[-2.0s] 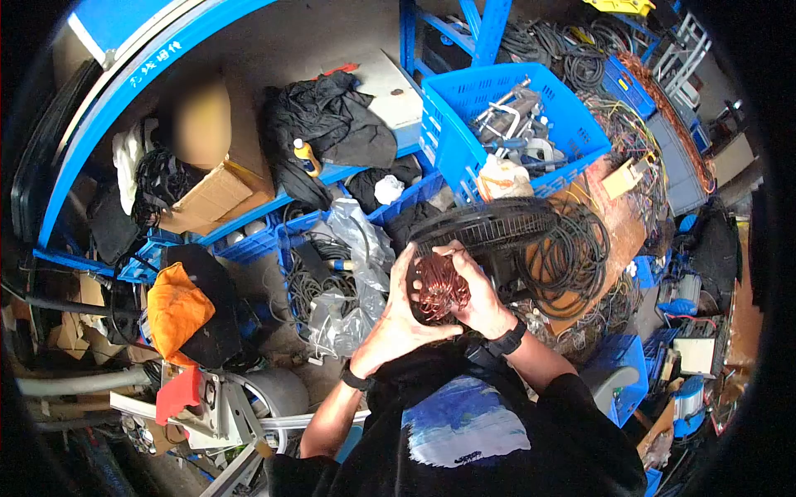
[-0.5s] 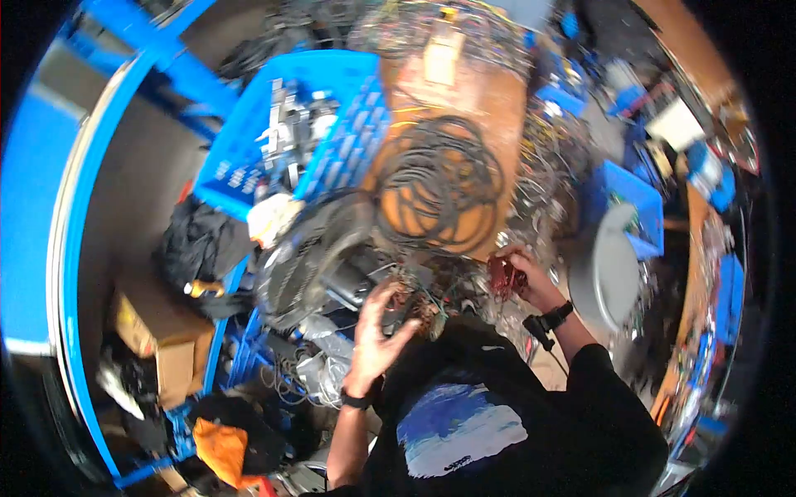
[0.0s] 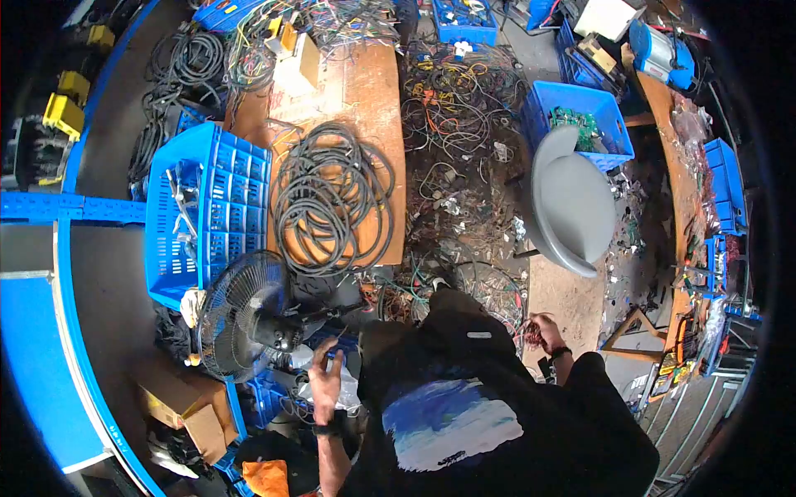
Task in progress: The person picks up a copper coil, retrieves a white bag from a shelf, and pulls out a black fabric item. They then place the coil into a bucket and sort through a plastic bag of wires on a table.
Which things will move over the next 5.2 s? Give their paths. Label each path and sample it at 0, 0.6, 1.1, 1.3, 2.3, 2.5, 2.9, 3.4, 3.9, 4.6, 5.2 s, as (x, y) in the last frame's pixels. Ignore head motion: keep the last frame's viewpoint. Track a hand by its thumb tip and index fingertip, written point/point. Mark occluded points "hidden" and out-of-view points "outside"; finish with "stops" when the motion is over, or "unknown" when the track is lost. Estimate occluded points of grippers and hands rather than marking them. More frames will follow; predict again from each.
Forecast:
copper wire coil: (532, 333) (532, 368) (582, 373) (578, 394) (704, 391) hidden hidden hidden hidden (744, 203) (746, 214)
left hand: (340, 355)/(336, 343) (397, 287)/(397, 278) (486, 228)/(488, 223) (502, 225)/(502, 222) (631, 282)/(626, 275) (633, 258)/(628, 256) (651, 238)/(649, 232) (633, 251)/(630, 246) (735, 215)/(733, 214) (744, 194)/(744, 206) (745, 206)/(744, 210)
right hand: (533, 315)/(531, 322) (538, 351)/(534, 353) (591, 360)/(583, 367) (586, 383)/(578, 388) (704, 382)/(708, 383) unknown

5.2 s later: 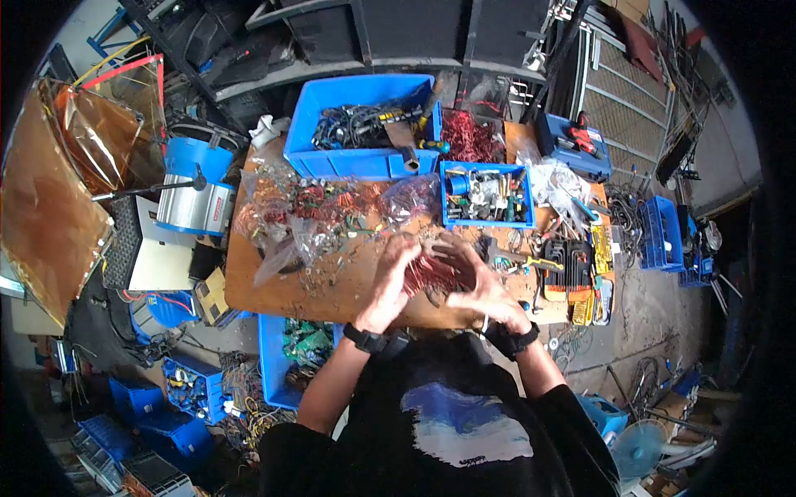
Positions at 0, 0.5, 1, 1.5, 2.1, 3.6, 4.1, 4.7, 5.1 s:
copper wire coil: (433, 271) (397, 257) (417, 266) (434, 266) (404, 281) (493, 334) (573, 417) (595, 466) (559, 477)
left hand: (412, 247)/(419, 239) (367, 230)/(396, 229) (433, 260)/(429, 255) (449, 273)/(436, 248) (397, 267)/(402, 247) (491, 348)/(498, 301) (557, 440)/(573, 412) (575, 483)/(590, 462) (625, 451)/(634, 454)
right hand: (443, 303)/(446, 238) (456, 248)/(439, 234) (417, 274)/(420, 241) (460, 237)/(431, 244) (396, 309)/(400, 243) (472, 368)/(509, 326) (578, 418)/(582, 410) (599, 463)/(604, 459) (569, 475)/(568, 470)

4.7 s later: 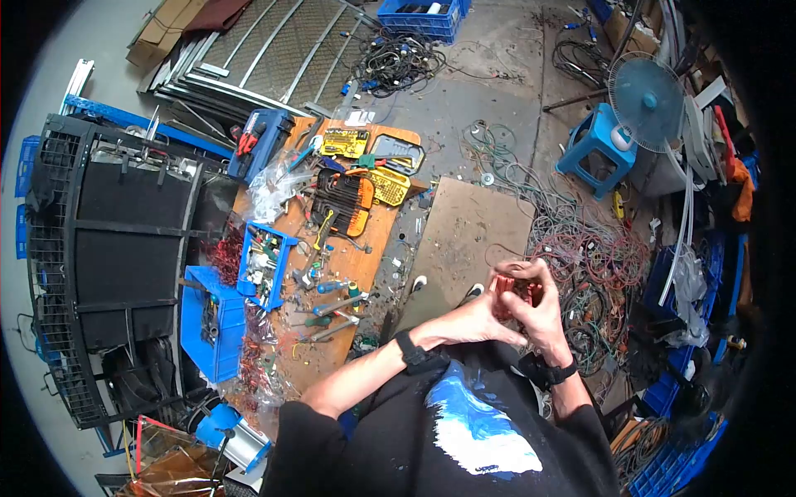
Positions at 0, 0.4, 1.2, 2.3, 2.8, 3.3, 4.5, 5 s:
copper wire coil: (522, 293) (572, 296) (561, 332) (568, 343) (569, 354) (583, 350) (394, 359) (376, 395)
left hand: (522, 341)/(528, 284) (520, 236)/(540, 214) (527, 73)/(547, 61) (552, 132)/(577, 116) (468, 210)/(469, 202) (480, 194)/(483, 190) (581, 215)/(582, 222) (572, 281)/(569, 287)
right hand: (503, 298)/(515, 277) (580, 279)/(575, 275) (564, 316)/(565, 319) (575, 331)/(573, 337) (577, 343)/(574, 348) (594, 338)/(587, 343) (389, 377)/(396, 372) (363, 406)/(375, 405)

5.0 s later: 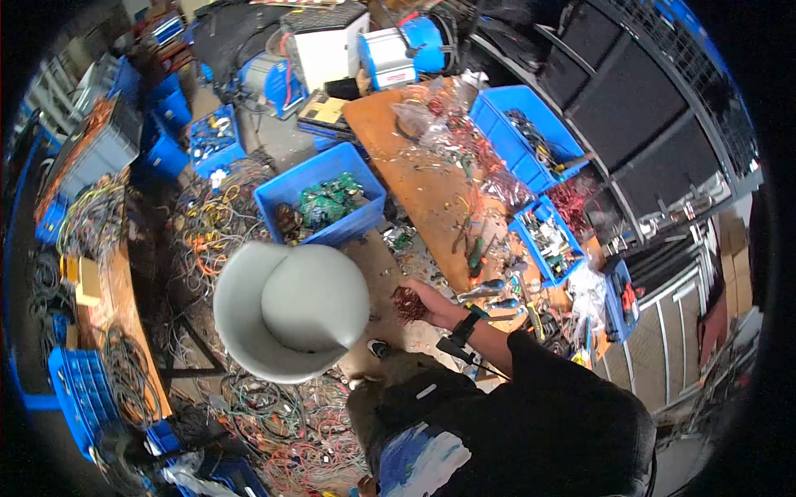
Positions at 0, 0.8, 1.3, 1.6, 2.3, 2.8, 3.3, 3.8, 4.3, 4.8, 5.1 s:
copper wire coil: (408, 303) (505, 236) (478, 168) (468, 158) (470, 157) hidden hidden hidden hidden hidden hidden
left hand: (350, 471)/(346, 464) (317, 445)/(316, 436) (346, 452)/(340, 445) (374, 448)/(366, 442) (374, 434)/(369, 431) (328, 451)/(323, 447) (297, 480)/(293, 476) (322, 491)/(317, 489) (388, 473)/(385, 472) (427, 470)/(424, 471) (439, 470)/(437, 471)
right hand: (405, 281)/(397, 292) (509, 212)/(499, 213) (469, 175)/(479, 173) (463, 179)/(478, 154) (467, 174)/(473, 155) (426, 190)/(420, 162) (336, 320)/(332, 305) (360, 318)/(360, 319) (344, 311)/(345, 311) (326, 371)/(322, 364) (295, 395)/(293, 392)

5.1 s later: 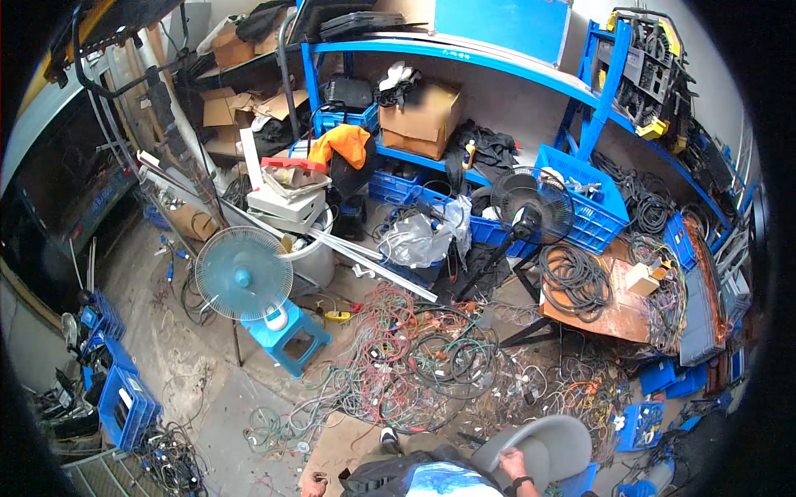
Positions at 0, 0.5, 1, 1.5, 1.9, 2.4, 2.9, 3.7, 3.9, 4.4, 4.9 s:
left hand: (324, 478)/(322, 472) (332, 474)/(329, 466) (341, 473)/(338, 471) outside outside outside outside (273, 487)/(274, 484) (259, 450)/(261, 446) (290, 421)/(289, 412) (274, 404)/(276, 405)
right hand: (499, 458)/(500, 455) (496, 436)/(501, 437) (513, 442)/(518, 445) (511, 425)/(512, 424) (516, 434)/(511, 430) (443, 434)/(443, 429) (404, 397)/(409, 393) (622, 358)/(627, 328) (636, 348)/(648, 329) (486, 275)/(487, 261) (440, 284)/(444, 284)

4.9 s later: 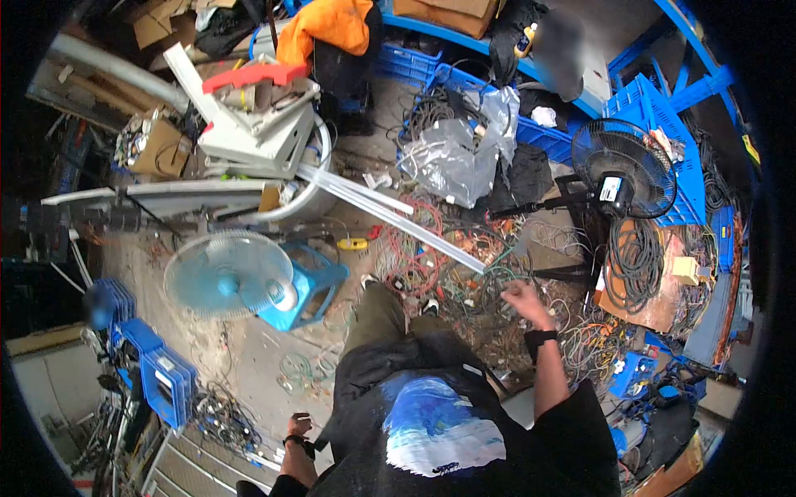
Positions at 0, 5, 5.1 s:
left hand: (312, 417)/(313, 411) (287, 189)/(288, 188) (292, 119)/(291, 121)
right hand: (503, 295)/(506, 286) outside outside

